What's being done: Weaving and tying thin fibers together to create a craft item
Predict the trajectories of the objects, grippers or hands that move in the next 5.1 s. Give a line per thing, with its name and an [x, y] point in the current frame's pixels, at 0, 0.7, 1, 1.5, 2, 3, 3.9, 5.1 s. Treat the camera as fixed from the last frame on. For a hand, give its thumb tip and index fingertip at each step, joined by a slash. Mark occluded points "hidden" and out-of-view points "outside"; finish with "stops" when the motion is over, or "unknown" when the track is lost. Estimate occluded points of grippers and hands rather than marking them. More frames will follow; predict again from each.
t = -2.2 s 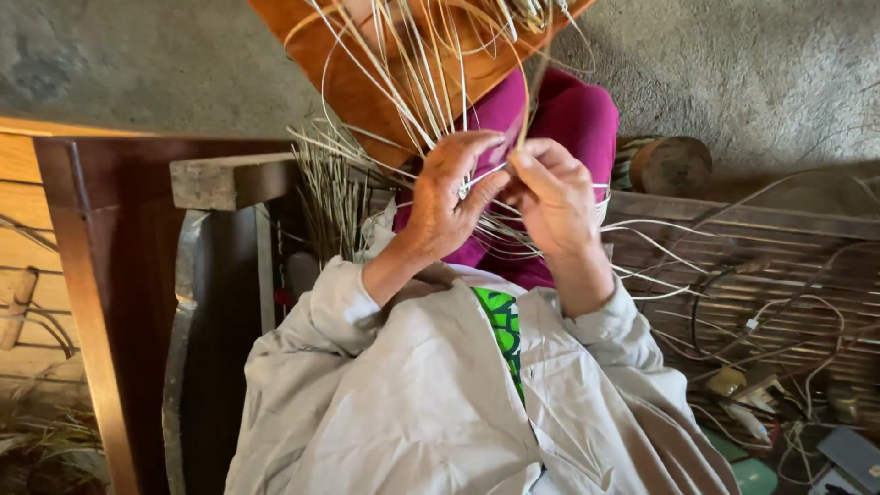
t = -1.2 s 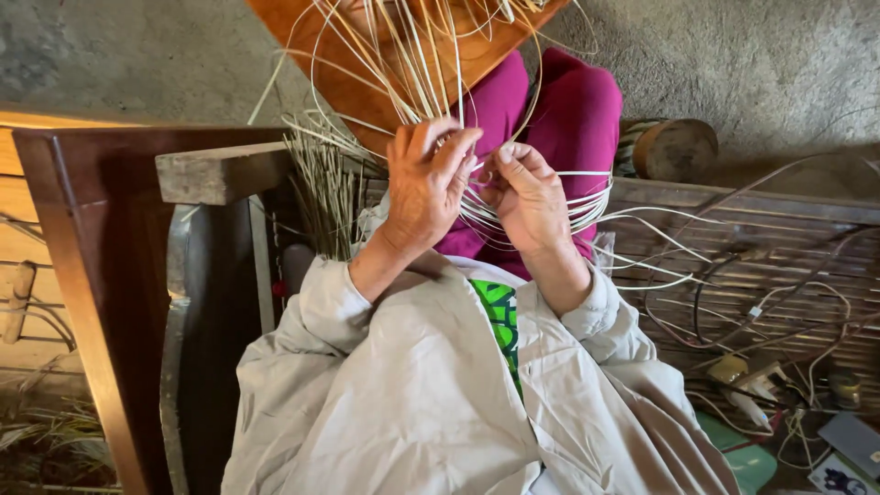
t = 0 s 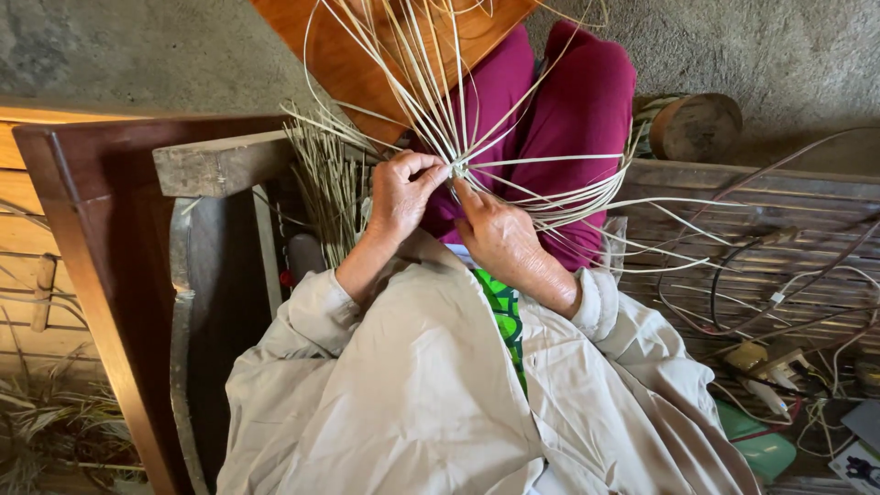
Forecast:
right hand: [458, 220]/[456, 179] [460, 226]/[461, 186] [474, 208]/[464, 193] [498, 185]/[478, 192] [491, 181]/[477, 184] [454, 163]/[444, 161] [457, 181]/[452, 181] [477, 215]/[485, 185]

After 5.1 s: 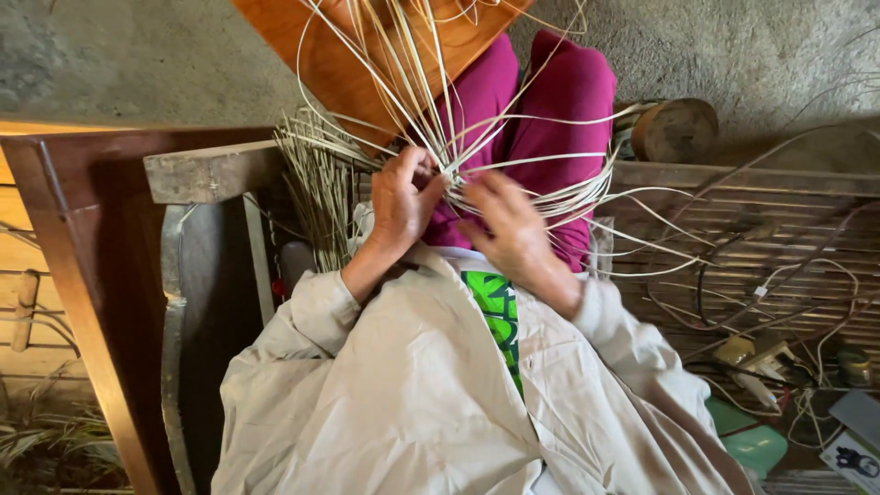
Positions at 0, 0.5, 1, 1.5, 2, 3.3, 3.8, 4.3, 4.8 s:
knotted bundle of pale fibers: [451, 177] [450, 187] [450, 181] [449, 182] [448, 185] [461, 154] [461, 161] [462, 159] [446, 149]
left hand: [449, 178]/[436, 166] [363, 114]/[357, 118] [443, 183]/[442, 177] [444, 180]/[437, 188] [450, 166]/[437, 184] [452, 153]/[447, 155] [458, 154]/[450, 156] [461, 154]/[456, 152] [461, 159]/[454, 167]
right hand: [467, 219]/[474, 190] [454, 215]/[451, 210] [492, 155]/[490, 149] [525, 102]/[527, 102] [458, 176]/[466, 177] [488, 169]/[488, 173] [474, 186]/[475, 189] [466, 164]/[465, 165] [444, 126]/[446, 128]

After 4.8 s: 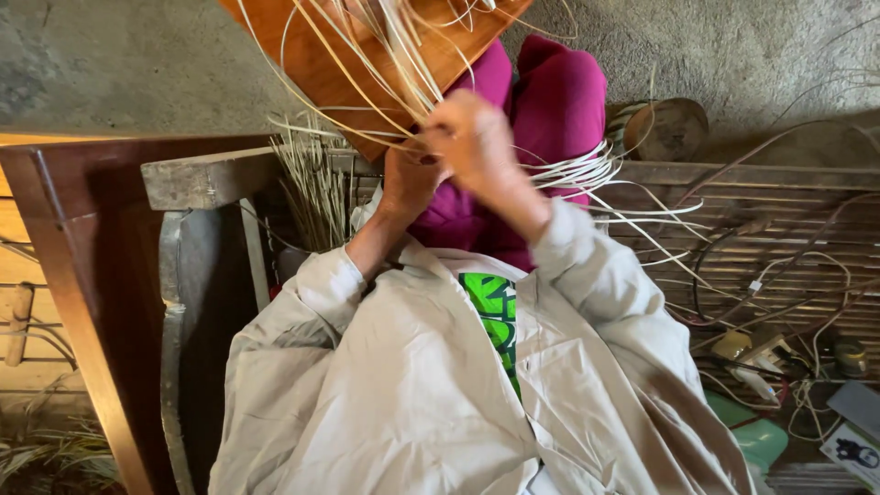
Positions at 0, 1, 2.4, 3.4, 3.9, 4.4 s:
knotted bundle of pale fibers: [443, 148] [450, 139] stops
left hand: [458, 158]/[451, 166] [444, 120]/[436, 115] [440, 145]/[436, 143] [458, 142]/[449, 140] [451, 143]/[448, 136] [443, 144]/[438, 146]
right hand: [440, 126]/[442, 128] [452, 158]/[452, 151] [449, 149]/[454, 149] [454, 148]/[459, 150] [452, 150]/[456, 144] [455, 145]/[460, 137]

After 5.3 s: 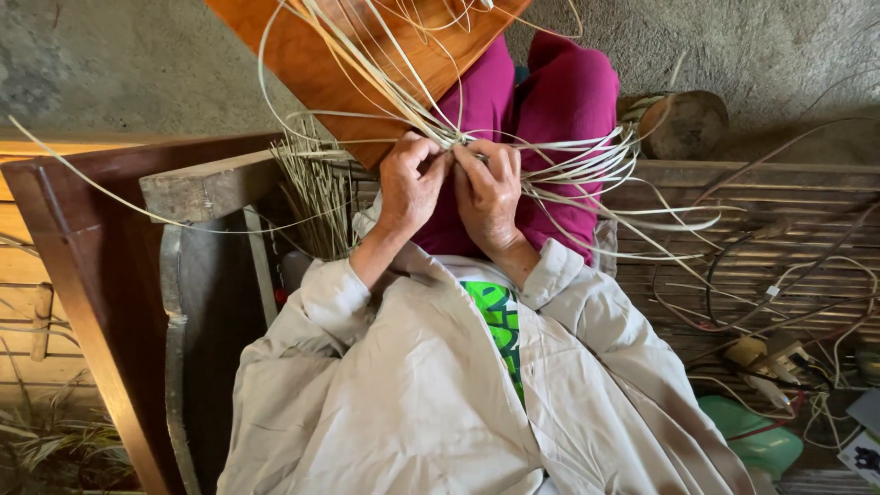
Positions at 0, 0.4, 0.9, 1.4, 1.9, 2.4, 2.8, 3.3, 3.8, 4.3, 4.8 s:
right hand: [458, 160]/[455, 146] [443, 167]/[446, 163] [479, 166]/[481, 163] [476, 168]/[472, 164] [466, 170]/[468, 167] [474, 172]/[472, 168] [466, 174]/[468, 173] [451, 161]/[440, 139] [449, 182]/[450, 176] [460, 176]/[467, 164] [463, 170]/[468, 161]

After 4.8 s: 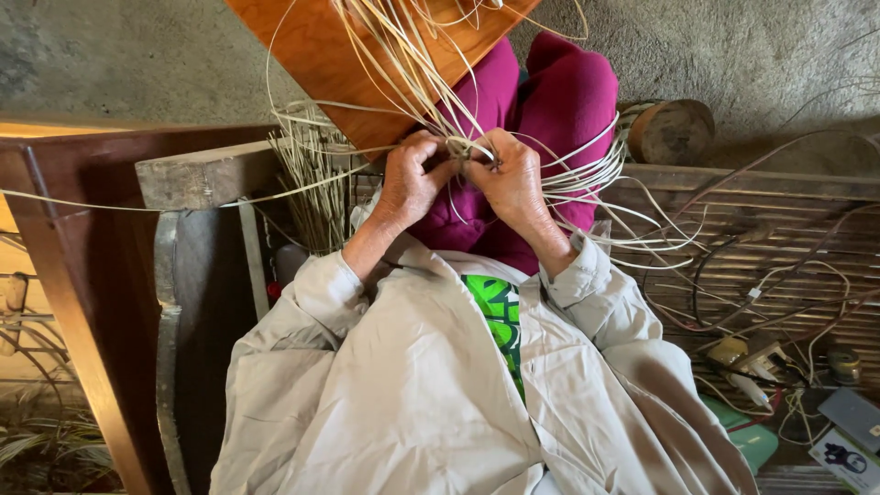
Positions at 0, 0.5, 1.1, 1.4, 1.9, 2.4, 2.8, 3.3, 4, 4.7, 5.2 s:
right hand: [467, 166]/[472, 157] [472, 169]/[481, 172] [464, 170]/[469, 165] [467, 166]/[456, 160] [446, 139]/[448, 142] [452, 182]/[456, 181] [468, 170]/[480, 171] [459, 179]/[463, 176] [473, 150]/[472, 154] [497, 193]/[488, 181] [533, 249]/[526, 211]

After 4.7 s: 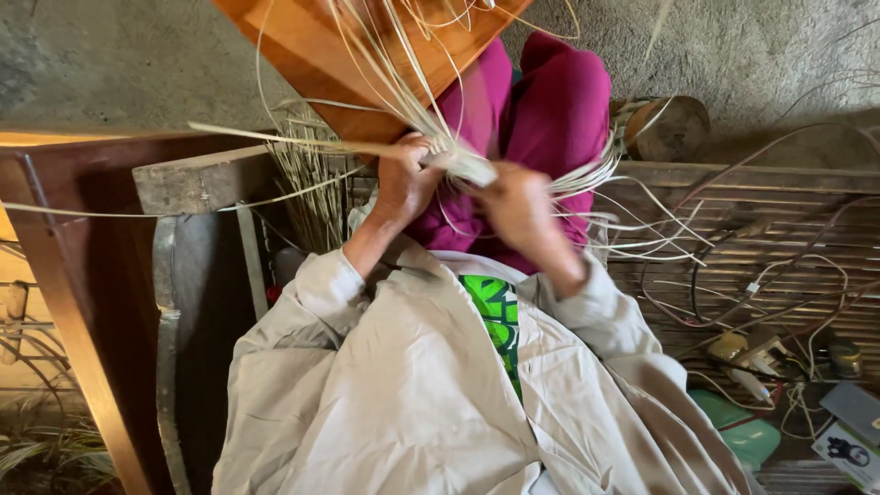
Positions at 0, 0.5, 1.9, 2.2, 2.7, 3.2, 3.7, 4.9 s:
knotted bundle of pale fibers: [448, 154] [447, 145] [456, 198] [461, 198] [448, 153] [441, 147] [438, 148] [457, 162]
left hand: [463, 157]/[449, 161] [456, 152]/[444, 155] [429, 110]/[443, 96] outside/[307, 36] [412, 124]/[396, 131] [441, 143]/[424, 149] [443, 145]/[413, 169] [350, 66]/[350, 81]
right hand: [493, 193]/[483, 180] [526, 247]/[519, 209] [476, 211]/[464, 204] [478, 201]/[468, 195] [464, 168]/[454, 166] [479, 138]/[479, 123] outside [492, 184]/[490, 184]

